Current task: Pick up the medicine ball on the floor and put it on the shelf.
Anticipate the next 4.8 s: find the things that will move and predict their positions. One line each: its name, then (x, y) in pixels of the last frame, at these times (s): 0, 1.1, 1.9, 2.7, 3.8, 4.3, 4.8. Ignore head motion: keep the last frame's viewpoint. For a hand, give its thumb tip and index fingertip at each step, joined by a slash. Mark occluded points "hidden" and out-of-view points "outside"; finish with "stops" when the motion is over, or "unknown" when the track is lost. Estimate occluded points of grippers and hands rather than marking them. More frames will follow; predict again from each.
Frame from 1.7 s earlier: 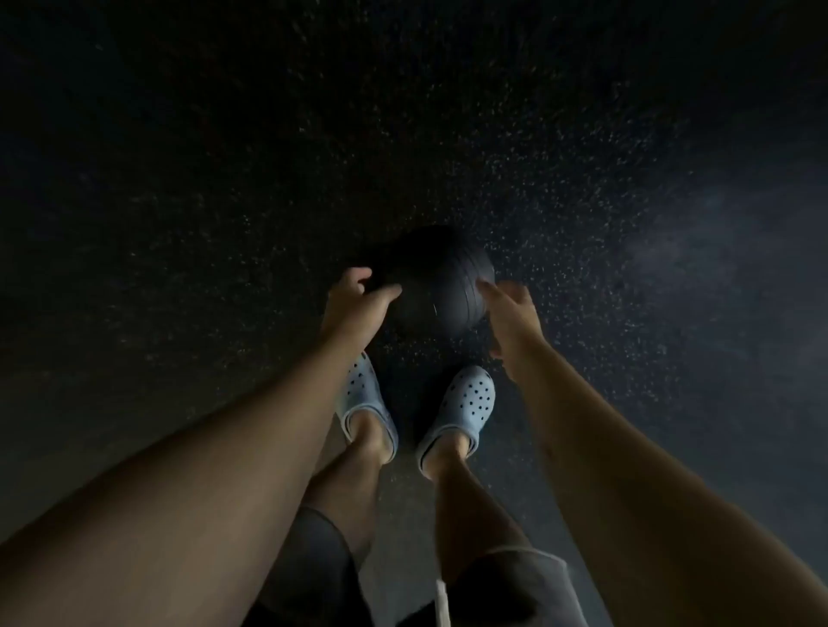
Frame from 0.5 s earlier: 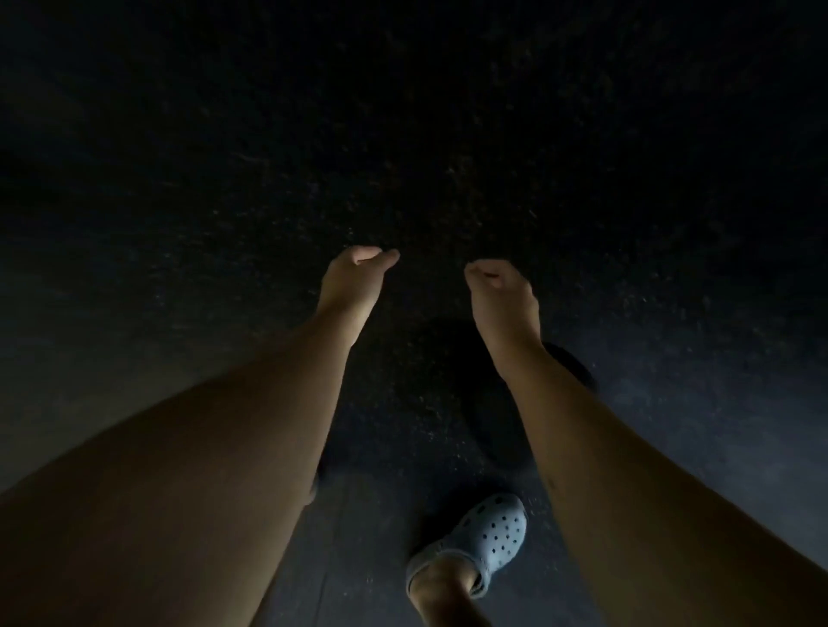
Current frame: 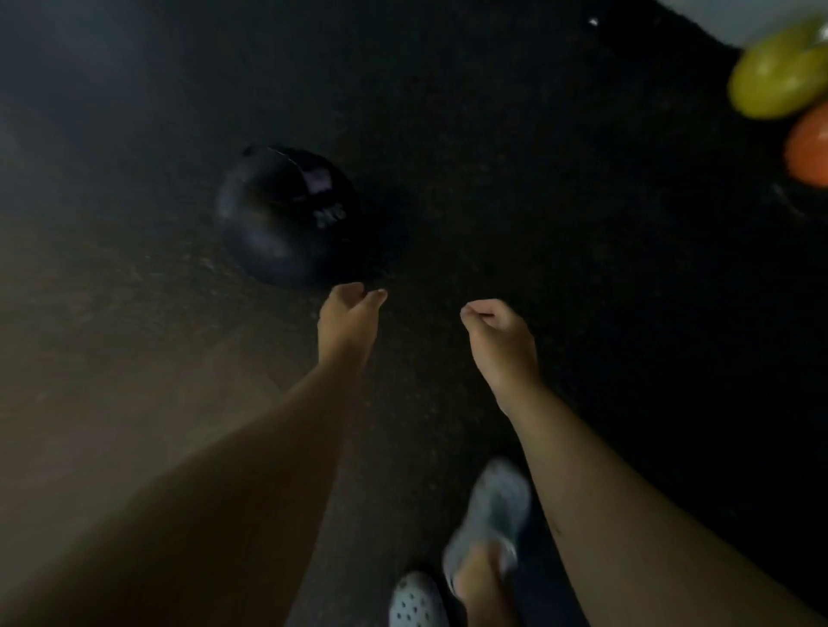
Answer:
black laced 2KG medicine ball with purple tabs: (288, 216) (282, 195) outside hidden hidden hidden hidden
left hand: (374, 283)/(358, 280) (236, 151)/(247, 190) unknown
right hand: (458, 297)/(456, 295) (331, 158)/(338, 187) unknown

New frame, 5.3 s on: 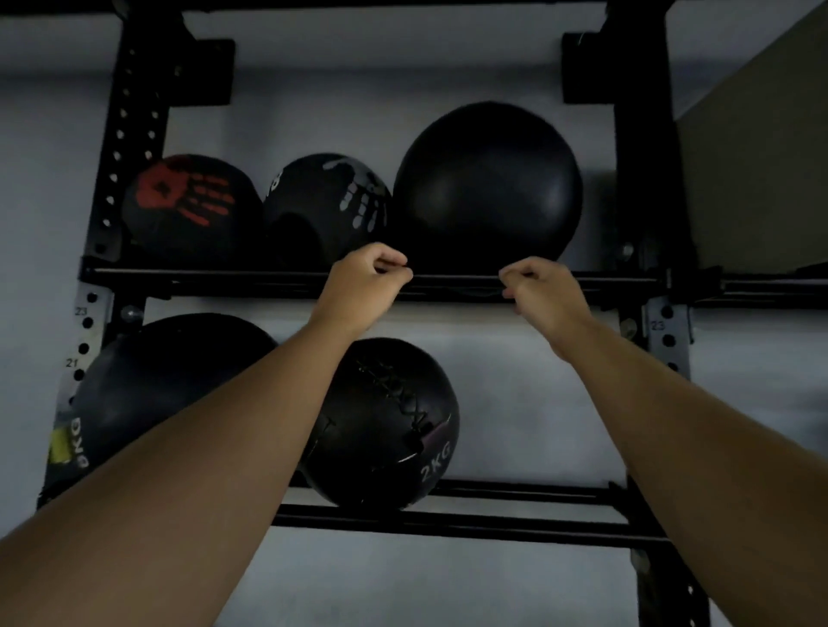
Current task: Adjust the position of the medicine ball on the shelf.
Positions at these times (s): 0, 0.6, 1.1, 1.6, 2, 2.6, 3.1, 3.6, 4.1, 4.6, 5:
large plain black leather medicine ball: (488, 194) (488, 194) (487, 203) (489, 198) (492, 198) (502, 162) (596, 98) (686, 228) (647, 373) (593, 414) (566, 419)
left hand: (408, 268)/(409, 262) (461, 189)/(436, 180) (454, 129)/(420, 141) (452, 127)/(417, 148) (453, 136)/(421, 150) (426, 115)/(415, 122) outside/(476, 24) (554, 123)/(530, 149) (518, 300)/(512, 308) (485, 364)/(476, 365) (505, 362)/(484, 349)
right hand: (504, 273)/(494, 277) (581, 196)/(573, 200) (569, 156)/(571, 167) (575, 150)/(552, 170) (574, 153)/(542, 168) (620, 105)/(609, 102) (803, 20)/(755, 31) outside (810, 322)/(767, 315) (706, 369)/(685, 359) (635, 359)/(624, 346)

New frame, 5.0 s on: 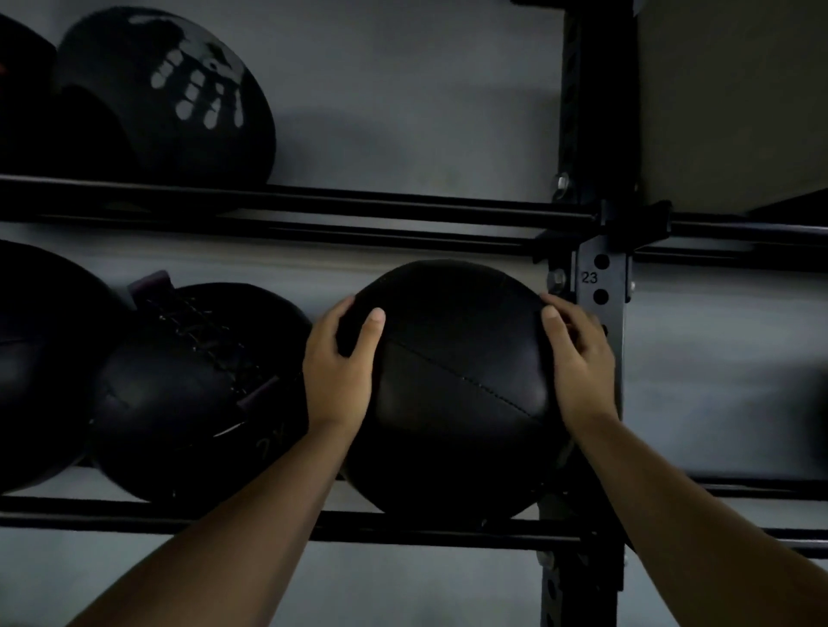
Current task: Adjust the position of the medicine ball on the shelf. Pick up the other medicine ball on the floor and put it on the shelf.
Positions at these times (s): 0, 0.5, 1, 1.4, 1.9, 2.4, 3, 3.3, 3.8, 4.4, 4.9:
large plain black leather medicine ball: (453, 390) (457, 386) (441, 339) stops
left hand: (376, 311)/(359, 295) (381, 316)/(364, 300) (548, 485)/(548, 473) unknown
right hand: (550, 312)/(541, 296) (546, 313)/(539, 297) (709, 504)/(681, 512) unknown

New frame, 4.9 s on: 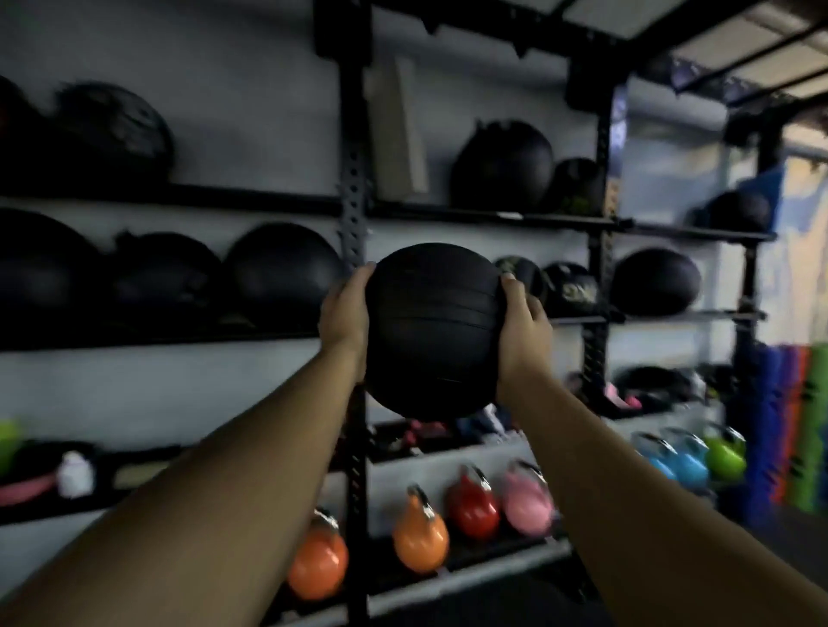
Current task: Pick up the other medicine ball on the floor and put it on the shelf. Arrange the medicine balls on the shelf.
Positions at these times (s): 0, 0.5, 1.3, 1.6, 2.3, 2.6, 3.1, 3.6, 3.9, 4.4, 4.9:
small black ribbed rubber medicine ball: (433, 331) (194, 167) (226, 136) (219, 133) (230, 159) stops
left hand: (365, 254)/(371, 270) (95, 81)/(118, 98) (173, 92)/(180, 99) (171, 96)/(176, 101) (193, 133)/(195, 139) (195, 133)/(197, 137) (204, 151)/(198, 136) (215, 177)/(212, 164) (222, 209)/(222, 199) (277, 249)/(267, 230) (267, 252)/(254, 232)
right hand: (492, 270)/(480, 280) (247, 119)/(248, 126) (263, 120)/(258, 117) (252, 123)/(246, 120) (242, 141)/(237, 140) (236, 136)/(234, 133) (240, 160)/(244, 146) (243, 177)/(246, 165) (245, 204)/(250, 195) (307, 244)/(328, 237) (295, 243)/(315, 237)

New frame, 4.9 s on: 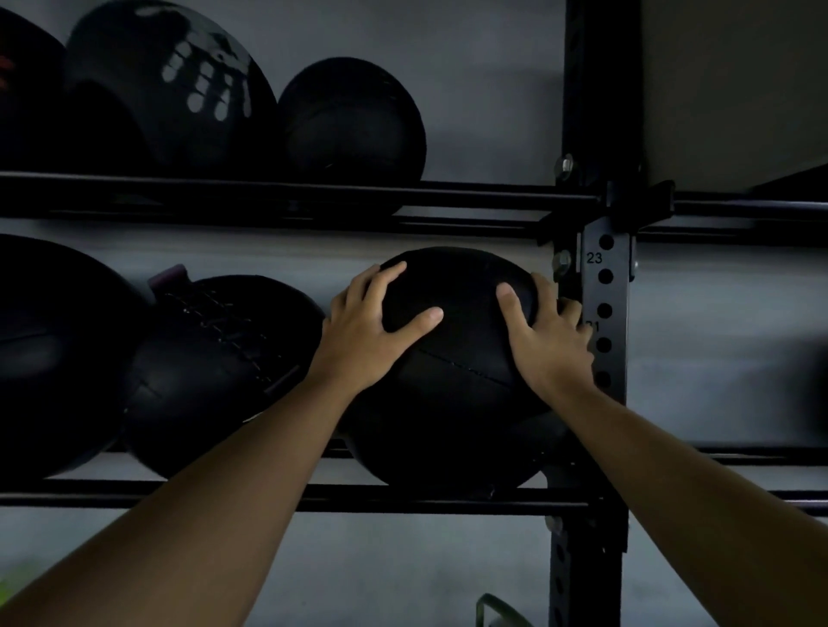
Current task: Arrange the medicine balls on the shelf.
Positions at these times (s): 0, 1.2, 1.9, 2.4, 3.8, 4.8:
black laced 2KG medicine ball with purple tabs: (226, 375) (223, 381) (269, 353) stops
large plain black leather medicine ball: (455, 372) (448, 345) stops
small black ribbed rubber medicine ball: (352, 129) (352, 129) (352, 129) (352, 129) (367, 131) (385, 132)
left hand: (435, 310)/(403, 261) (167, 311)/(186, 280) outside outside (327, 87)/(337, 61) (67, 31)/outside
right hand: (500, 287)/(533, 272) (197, 301)/(246, 281) outside outside (377, 71)/(394, 77) (112, 4)/outside

